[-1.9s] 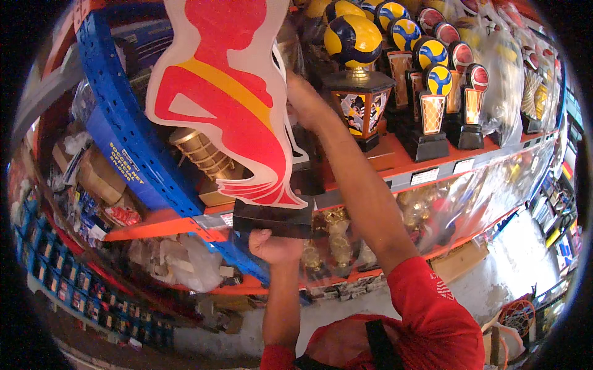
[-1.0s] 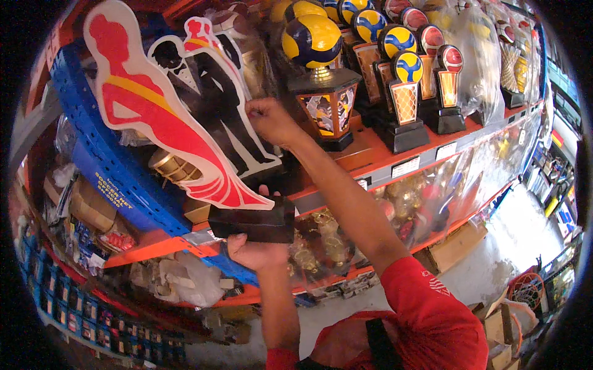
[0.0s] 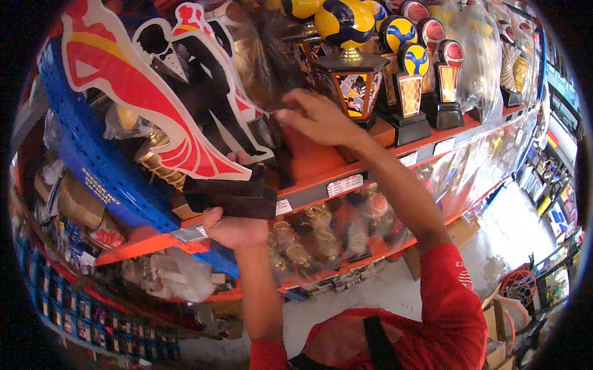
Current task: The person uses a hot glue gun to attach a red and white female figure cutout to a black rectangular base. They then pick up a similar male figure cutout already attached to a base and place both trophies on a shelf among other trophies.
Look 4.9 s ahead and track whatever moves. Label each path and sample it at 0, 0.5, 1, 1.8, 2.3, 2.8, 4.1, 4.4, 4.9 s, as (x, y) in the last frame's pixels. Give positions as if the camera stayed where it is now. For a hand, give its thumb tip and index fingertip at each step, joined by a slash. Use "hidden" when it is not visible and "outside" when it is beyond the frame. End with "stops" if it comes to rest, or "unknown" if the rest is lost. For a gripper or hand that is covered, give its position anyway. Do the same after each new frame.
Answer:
red and white female figure trophy on black base: (158, 106) (161, 102) (174, 113) (166, 175) (241, 179) (426, 161) (561, 211) (565, 201) (570, 166)
second red and white female figure trophy: (208, 41) (227, 65) (292, 63) (289, 96) (305, 136) (305, 136) hidden hidden hidden
left hand: (217, 211)/(213, 158) (216, 214)/(211, 158) (220, 217)/(221, 165) (217, 239)/(221, 191) (245, 290)/(244, 255) (355, 278)/(338, 255) (541, 182)/(542, 190) (540, 183)/(540, 191) (549, 174)/(547, 179)
right hand: (281, 115)/(286, 101) (257, 97)/(248, 83) (317, 130)/(321, 105) (288, 147)/(303, 125) (265, 257)/(261, 247) (399, 218)/(387, 212) (558, 208)/(554, 205) (564, 201)/(560, 200) (570, 165)/(566, 165)

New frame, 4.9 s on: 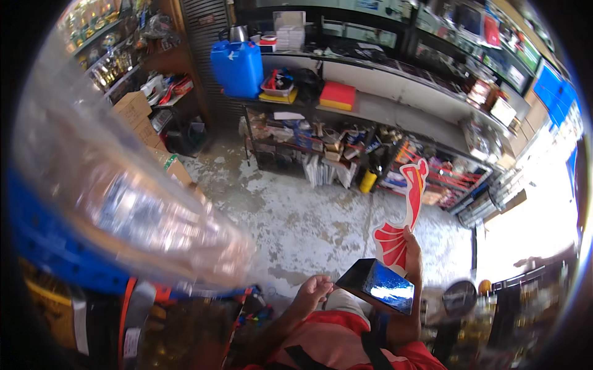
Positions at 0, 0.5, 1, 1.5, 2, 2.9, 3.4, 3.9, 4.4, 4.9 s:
red and white female figure trophy on black base: (406, 227) (292, 108) (221, 86) (167, 102) (135, 92) (81, 153) (71, 189) (55, 224) (47, 244) hidden
left hand: (327, 283)/(327, 279) (283, 191)/(281, 193) (217, 140)/(213, 144) (177, 131)/(176, 135) (146, 119)/(144, 124) (101, 162)/(100, 166) (80, 188)/(83, 190) (64, 213)/(66, 222) (55, 235)/(57, 244) (41, 274)/(44, 283)
right hand: (407, 226)/(387, 228) (295, 106)/(286, 115) (221, 87)/(218, 95) (163, 89)/(161, 96) (136, 91)/(135, 96) (79, 141)/(81, 145) (72, 186)/(75, 189) (56, 220)/(59, 222) (48, 241)/(49, 243) (65, 273)/(68, 273)

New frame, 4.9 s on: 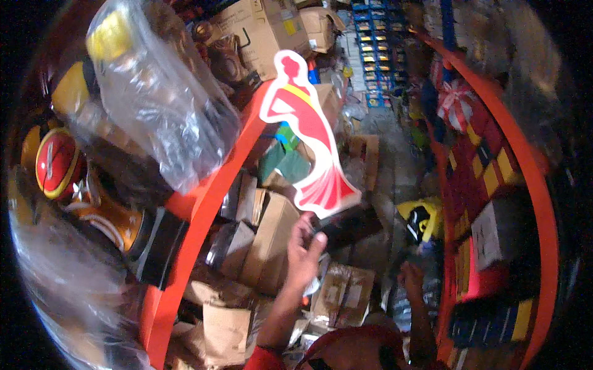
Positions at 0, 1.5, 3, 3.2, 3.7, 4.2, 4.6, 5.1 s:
red and white female figure trophy on black base: (320, 153) (233, 74) hidden hidden hidden hidden hidden hidden
red and white female figure cutout without base: hidden hidden hidden hidden hidden hidden (171, 342) (196, 340)
left hand: (322, 233)/(312, 217) (250, 91)/(242, 88) outside outside outside outside outside outside
right hand: (405, 263)/(402, 267) (414, 293)/(414, 296) (338, 325)/(344, 323) (314, 350)/(319, 348) (159, 344)/(154, 336) (152, 330)/(146, 323) (171, 321)/(162, 314) (199, 319)/(188, 317)

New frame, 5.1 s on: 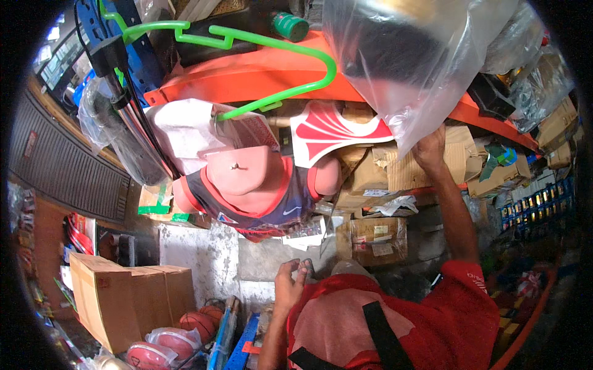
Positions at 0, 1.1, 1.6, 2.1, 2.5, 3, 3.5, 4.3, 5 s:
left hand: (303, 270)/(297, 261) (294, 271)/(285, 264) (283, 268)/(279, 262) (187, 317)/(181, 276) (201, 278)/(194, 277) (173, 260)/(168, 258) (123, 248)/(126, 248) (106, 159)/(109, 160) (162, 81)/(166, 81)
right hand: (410, 134)/(410, 122) (372, 119)/(372, 114) (324, 230)/(317, 206) (210, 276)/(205, 281) (146, 239)/(143, 270) (117, 208)/(117, 215) (163, 193)/(167, 196) (155, 153)/(160, 156) (194, 134)/(196, 140)

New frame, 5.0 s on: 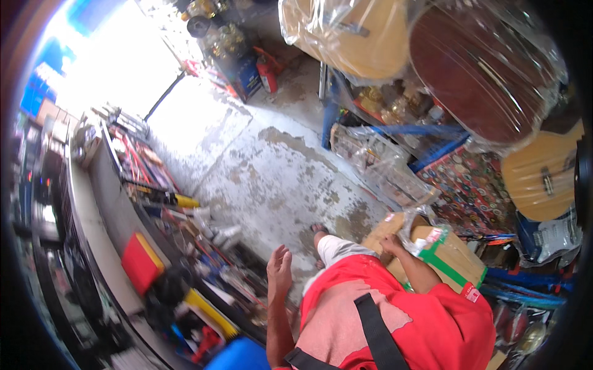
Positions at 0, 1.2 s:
left hand: (288, 254)/(283, 246) (156, 131)/(157, 134)
right hand: (380, 240)/(383, 241) (221, 111)/(225, 115)

